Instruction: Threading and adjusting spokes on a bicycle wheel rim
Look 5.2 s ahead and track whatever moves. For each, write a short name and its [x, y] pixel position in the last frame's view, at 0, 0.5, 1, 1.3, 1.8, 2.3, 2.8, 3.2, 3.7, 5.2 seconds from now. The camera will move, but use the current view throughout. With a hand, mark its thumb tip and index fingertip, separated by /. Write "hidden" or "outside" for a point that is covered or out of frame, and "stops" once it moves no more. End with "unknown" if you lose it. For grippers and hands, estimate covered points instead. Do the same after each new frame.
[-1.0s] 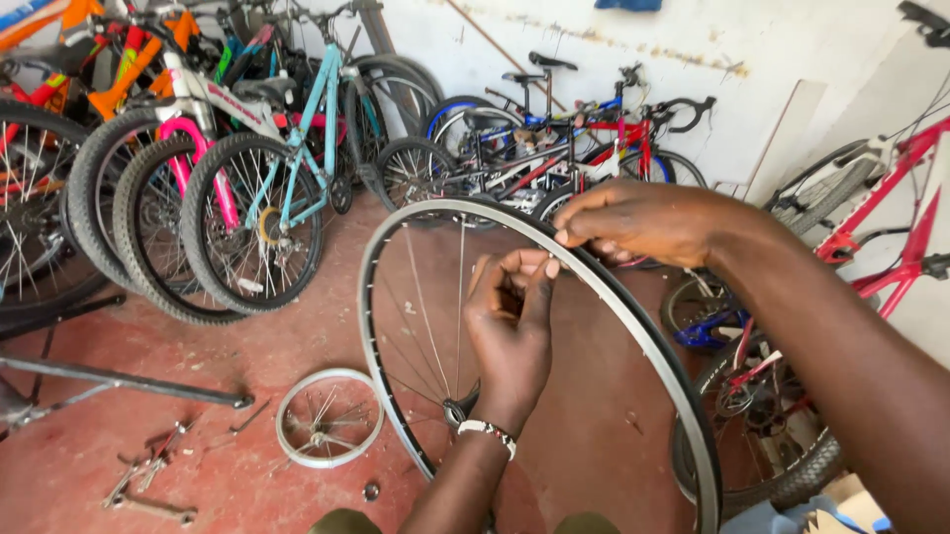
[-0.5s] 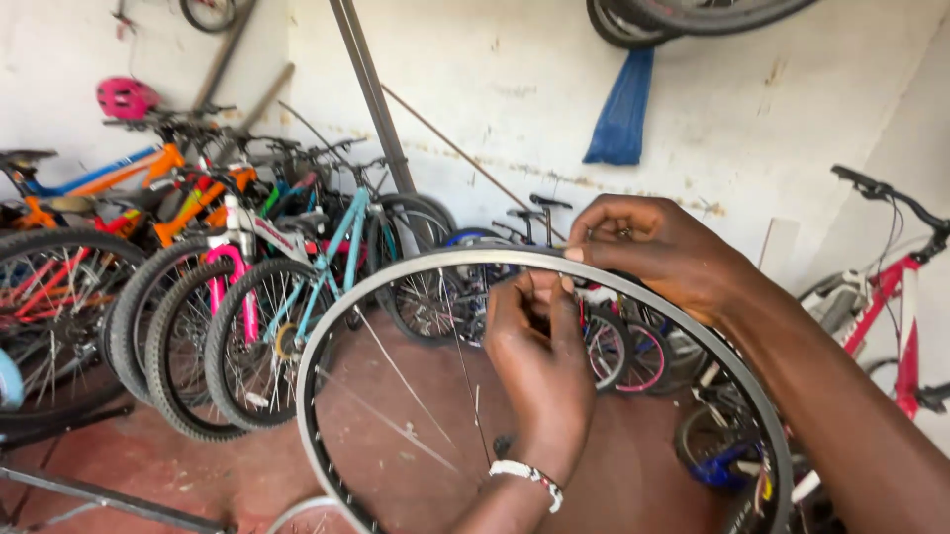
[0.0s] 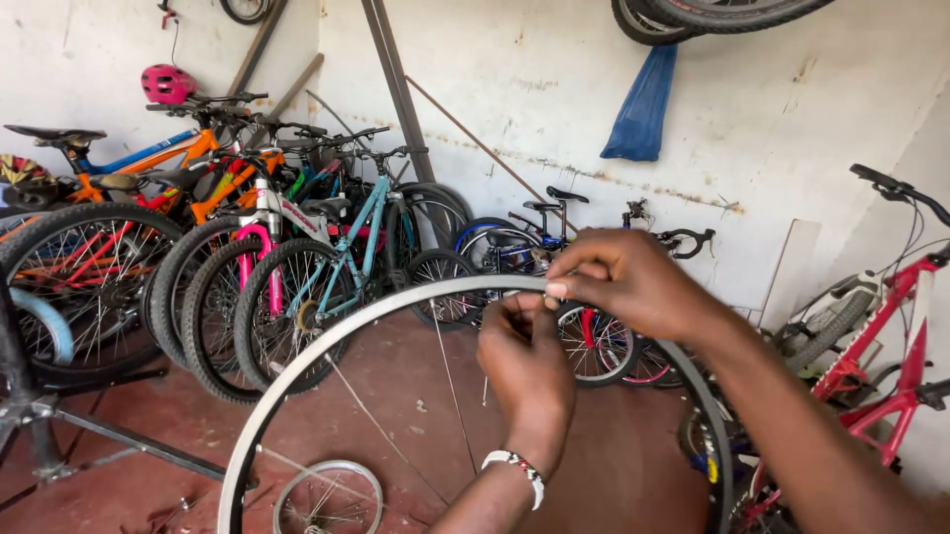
silver and black spoked bicycle wheel rim: [478, 460] [469, 480] [459, 475] [459, 478] stops
left hand: [543, 307]/[546, 306] [515, 322]/[505, 313] [511, 314]/[508, 316] [493, 325]/[491, 315] [509, 321]/[506, 321] [504, 329]/[496, 317] [507, 321]/[504, 322] [506, 325]/[503, 324] [484, 328]/[492, 326] [493, 322]/[507, 326]
right hand: [562, 292]/[548, 285] [526, 294]/[512, 290] [515, 301]/[504, 297] [516, 301]/[507, 301] [514, 302]/[505, 298] [519, 304]/[506, 298] stops

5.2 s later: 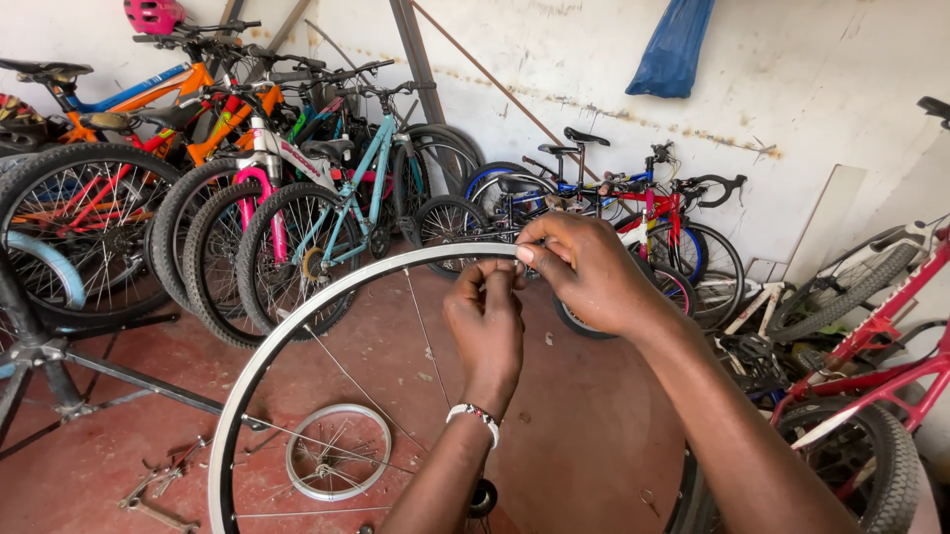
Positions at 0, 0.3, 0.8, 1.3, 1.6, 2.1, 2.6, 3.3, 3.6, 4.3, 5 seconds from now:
left hand: [502, 269]/[517, 273] [503, 277]/[512, 273] [495, 283]/[506, 274] [507, 285]/[515, 278] [499, 292]/[510, 290] [506, 302]/[503, 298] [497, 305]/[488, 309] [496, 305]/[486, 302] [492, 304]/[486, 301] [498, 303]/[489, 300] [503, 299]/[494, 296]
right hand: [530, 255]/[518, 249] [534, 256]/[522, 250] [531, 254]/[517, 245] [536, 252]/[519, 244] [521, 304]/[507, 309] [505, 332]/[494, 326] [543, 326]/[535, 304] [505, 262]/[524, 276] [503, 263]/[527, 280] [503, 269]/[528, 283] [514, 265]/[531, 280]

